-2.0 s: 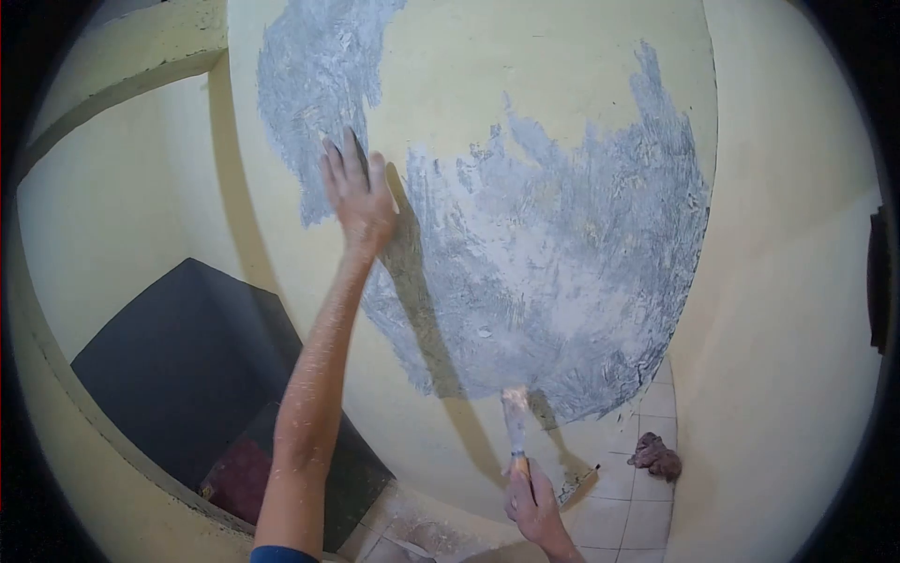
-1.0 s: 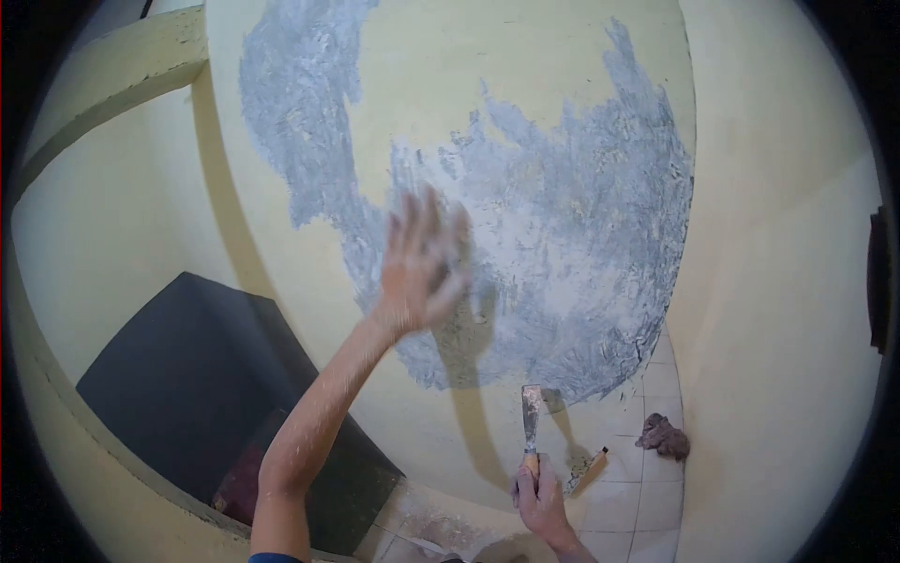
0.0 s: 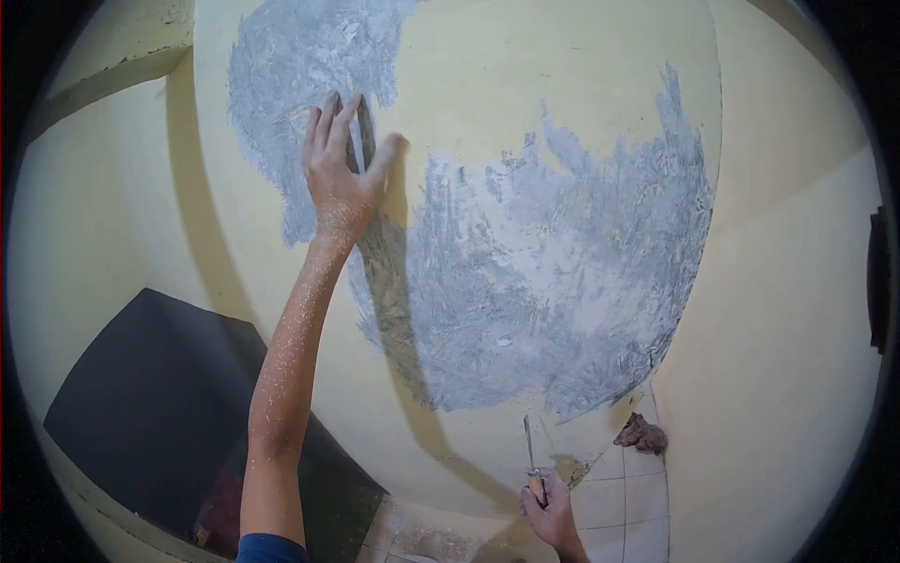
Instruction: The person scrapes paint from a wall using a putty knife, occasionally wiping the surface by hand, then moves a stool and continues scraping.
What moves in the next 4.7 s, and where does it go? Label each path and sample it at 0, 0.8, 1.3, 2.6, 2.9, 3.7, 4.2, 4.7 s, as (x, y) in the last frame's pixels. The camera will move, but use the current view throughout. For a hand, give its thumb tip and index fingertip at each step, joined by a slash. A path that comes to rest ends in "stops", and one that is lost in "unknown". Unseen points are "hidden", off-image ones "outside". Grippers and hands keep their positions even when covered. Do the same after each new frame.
putty knife with orange handle: (533, 467) (540, 472) (560, 468) (472, 328) (459, 303) (435, 305) (438, 306) (419, 300)
left hand: (397, 146)/(355, 93) (468, 265)/(439, 196) (453, 233)/(420, 169) (465, 306)/(476, 326) (437, 256)/(452, 279) (415, 242)/(427, 270) (414, 243)/(431, 270) (410, 237)/(423, 268)
right hand: (526, 491)/(530, 475) (535, 498)/(540, 484) (553, 493)/(557, 477) (489, 381)/(501, 326) (477, 343)/(481, 303) (459, 322)/(429, 359) (461, 313)/(437, 354) (436, 308)/(407, 345)

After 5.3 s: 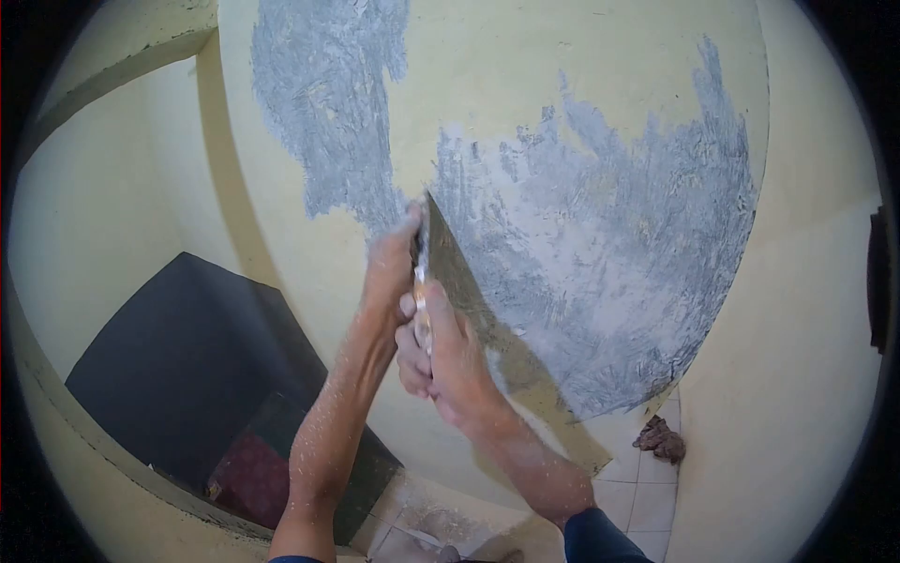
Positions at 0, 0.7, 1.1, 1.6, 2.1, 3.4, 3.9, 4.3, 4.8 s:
putty knife with orange handle: (420, 273) (430, 273) (416, 260) (421, 252) (431, 252) (432, 261) (433, 260) (427, 229) (436, 230)
left hand: (412, 214)/(430, 243) (422, 208)/(433, 247) (421, 196)/(428, 237) (427, 183)/(431, 230) (427, 184)/(435, 223) (425, 179)/(432, 217) (437, 188)/(437, 225) (423, 163)/(432, 196) (428, 151)/(438, 197)
right hand: (437, 278)/(405, 317) (439, 286)/(407, 317) (427, 277)/(393, 305) (433, 261)/(399, 292) (438, 261)/(403, 294) (438, 259)/(401, 291) (436, 260)/(400, 291) (435, 245)/(404, 275) (445, 239)/(411, 270)

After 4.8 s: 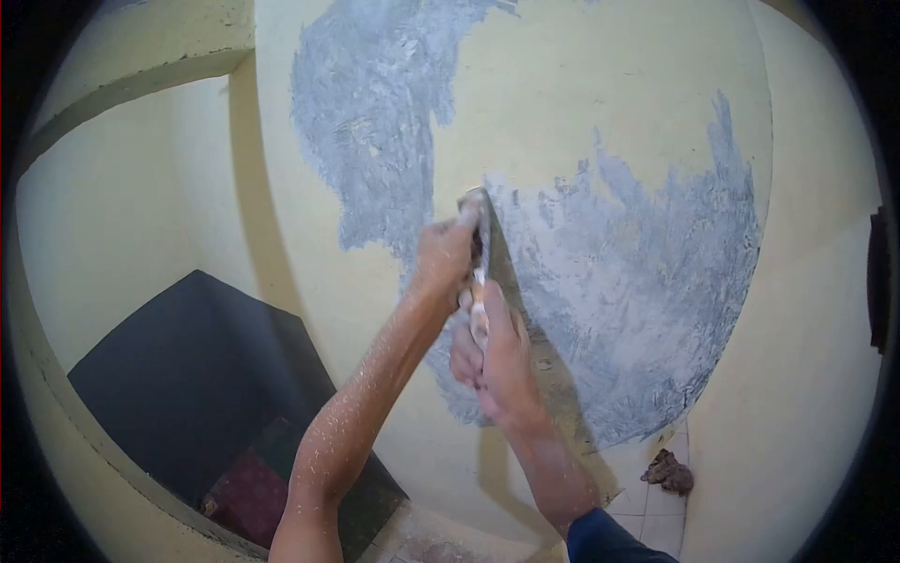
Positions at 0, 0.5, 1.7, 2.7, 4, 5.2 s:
putty knife with orange handle: (480, 270) (475, 288) (461, 259) (476, 294) (456, 273) (433, 262)
left hand: (472, 196)/(478, 239) (471, 214)/(466, 248) (451, 197)/(470, 235) (457, 231)/(477, 258) (452, 227)/(469, 262) (440, 225)/(457, 255)
right hand: (491, 280)/(458, 306) (479, 291)/(446, 316) (475, 276)/(452, 307) (480, 304)/(463, 334) (463, 281)/(444, 311) (431, 272)/(408, 294)

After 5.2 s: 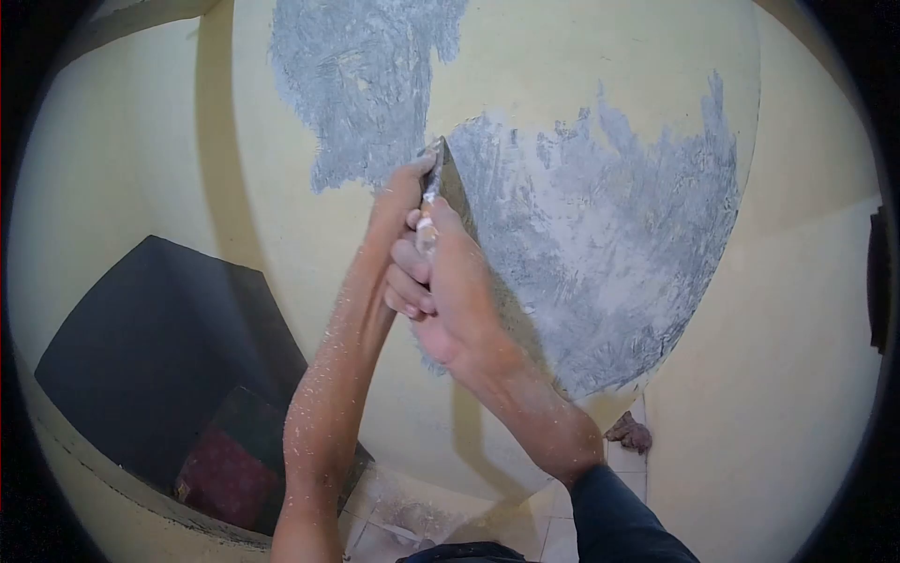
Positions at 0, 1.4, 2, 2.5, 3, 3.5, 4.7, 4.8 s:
putty knife with orange handle: (429, 196) (439, 221) (429, 208) (554, 492) (589, 479) (538, 434) (448, 211) (445, 212)
left hand: (433, 160)/(444, 194) (432, 188)/(450, 208) (412, 168)/(417, 196) (437, 263)/(417, 263) (504, 184)/(475, 122) (496, 398)/(498, 386) (437, 180)/(449, 208) (435, 180)/(445, 209)
right hand: (437, 200)/(412, 223) (445, 226)/(425, 248) (436, 217)/(422, 241) (563, 500)/(557, 522) (592, 493)/(578, 502) (523, 461)/(530, 446) (457, 267)/(454, 211) (450, 270)/(448, 215)

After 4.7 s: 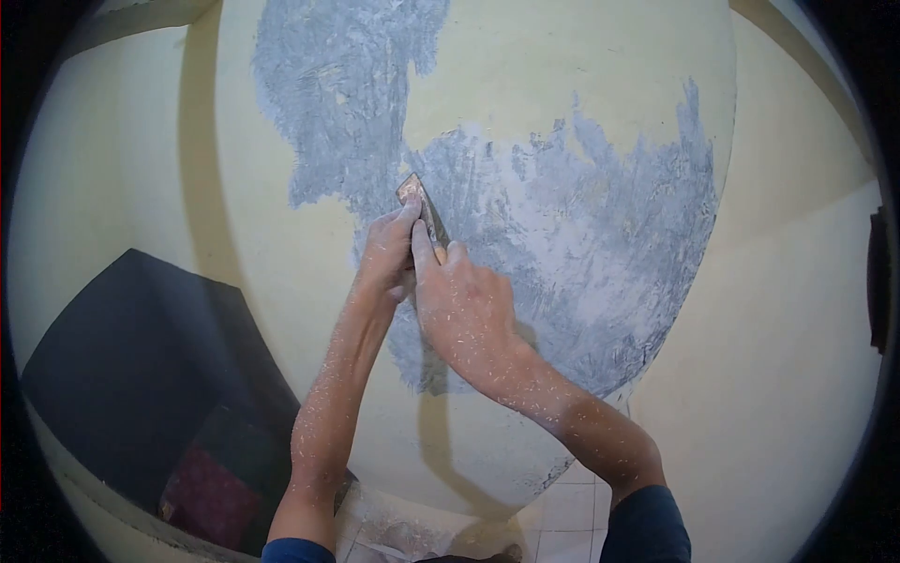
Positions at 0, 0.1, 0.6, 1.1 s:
putty knife with orange handle: (423, 225) (421, 226) (406, 222) (402, 214)
left hand: (413, 194)/(425, 222) (411, 194)/(420, 223) (401, 192)/(412, 217) (398, 182)/(409, 213)
right hand: (433, 281)/(430, 224) (426, 284)/(424, 229) (403, 278)/(405, 227) (402, 268)/(404, 216)

